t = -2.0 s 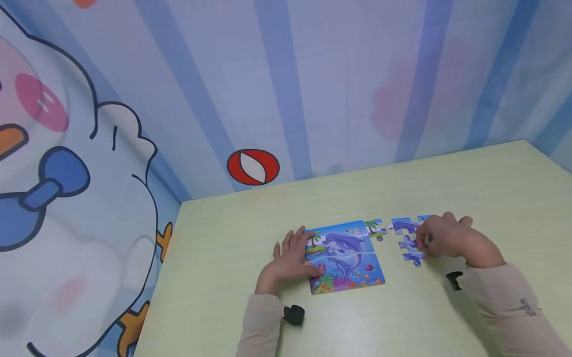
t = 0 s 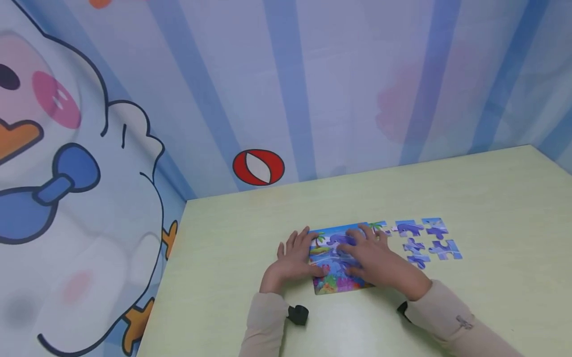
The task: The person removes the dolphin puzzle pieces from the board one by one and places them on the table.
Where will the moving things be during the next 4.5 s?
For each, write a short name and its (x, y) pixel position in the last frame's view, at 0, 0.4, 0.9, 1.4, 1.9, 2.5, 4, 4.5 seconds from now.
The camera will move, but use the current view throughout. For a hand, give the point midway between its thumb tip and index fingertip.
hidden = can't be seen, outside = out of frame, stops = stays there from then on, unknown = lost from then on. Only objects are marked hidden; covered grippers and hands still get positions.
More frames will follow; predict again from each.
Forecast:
blue puzzle piece with yellow-green island edge: (322, 255) (322, 255) (322, 255) (323, 254) (324, 254) (328, 253) (395, 241) (393, 255)
right hand: (336, 253) (335, 257) (333, 252) (335, 251) (333, 246) (334, 248) (395, 238) (394, 248)

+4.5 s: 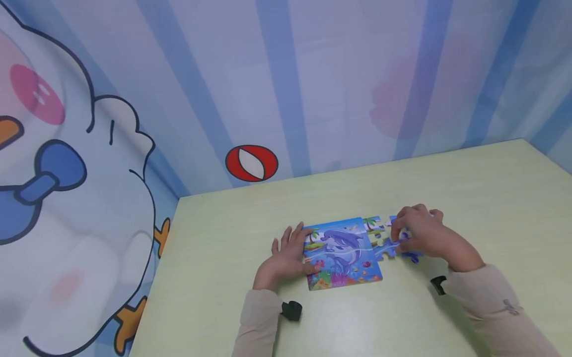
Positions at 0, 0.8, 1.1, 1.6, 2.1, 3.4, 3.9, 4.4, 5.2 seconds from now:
blue corner puzzle piece with red fish: (369, 270) (369, 270) (369, 270) (369, 270) (365, 272) (361, 266) (364, 260) (374, 257) (405, 257)
right hand: (386, 242) (385, 247) (383, 246) (363, 249) (357, 260) (360, 259) (359, 255) (371, 251) (399, 253)

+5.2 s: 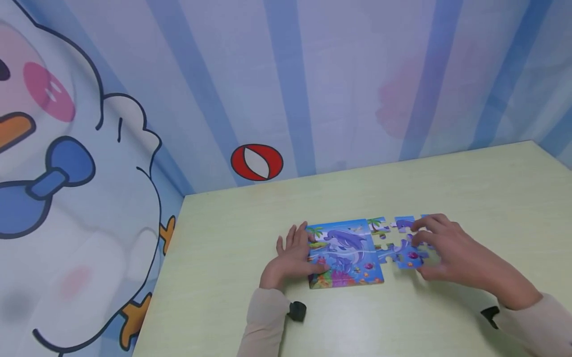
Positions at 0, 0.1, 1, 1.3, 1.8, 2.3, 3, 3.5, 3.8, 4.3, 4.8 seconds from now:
blue corner puzzle piece with red fish: (410, 258) (414, 259) (454, 271) (460, 275) stops
right hand: (404, 254) (408, 255) (447, 269) (451, 271) (453, 271) (431, 261) (397, 246) (368, 253) (356, 261) stops

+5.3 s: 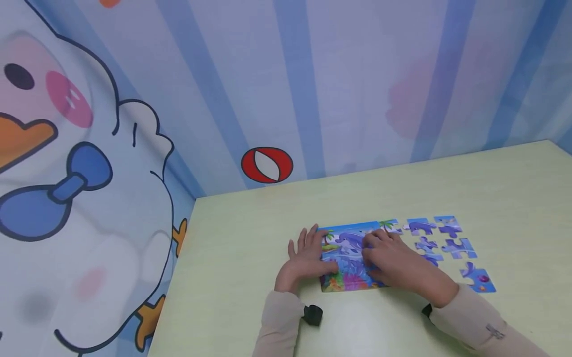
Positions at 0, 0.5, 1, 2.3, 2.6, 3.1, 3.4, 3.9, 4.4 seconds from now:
puzzle piece with purple coral: (357, 276) (356, 274) (356, 271) (405, 262) (418, 264) (436, 272) (443, 281) (446, 284) (449, 283)
right hand: (362, 262) (363, 262) (364, 259) (409, 256) (421, 259) (438, 268) (442, 273) (444, 274) (422, 262)

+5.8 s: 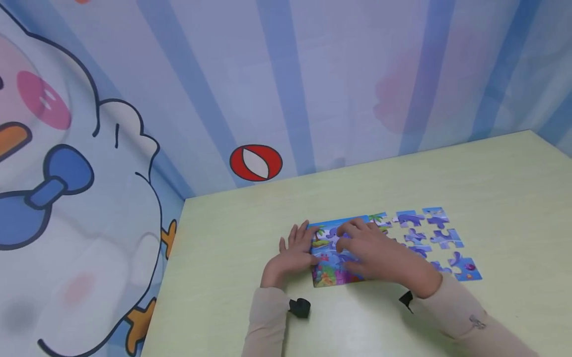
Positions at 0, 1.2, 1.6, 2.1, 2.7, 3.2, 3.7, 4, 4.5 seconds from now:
corner puzzle piece with orange and green coral: (325, 273) (325, 273) (325, 273) (325, 272) (328, 264) (329, 264) (356, 262) (366, 263) (387, 264)
right hand: (338, 253) (329, 262) (329, 259) (334, 256) (341, 256) (345, 258) (361, 260) (371, 261) (391, 261)

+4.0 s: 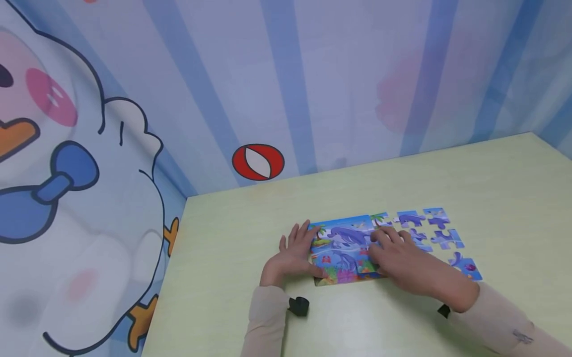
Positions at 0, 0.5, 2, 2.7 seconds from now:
corner puzzle piece with orange and green coral: (366, 262) (388, 263) (400, 274) (403, 275)
right hand: (372, 260) (392, 261) (399, 276) (396, 256)

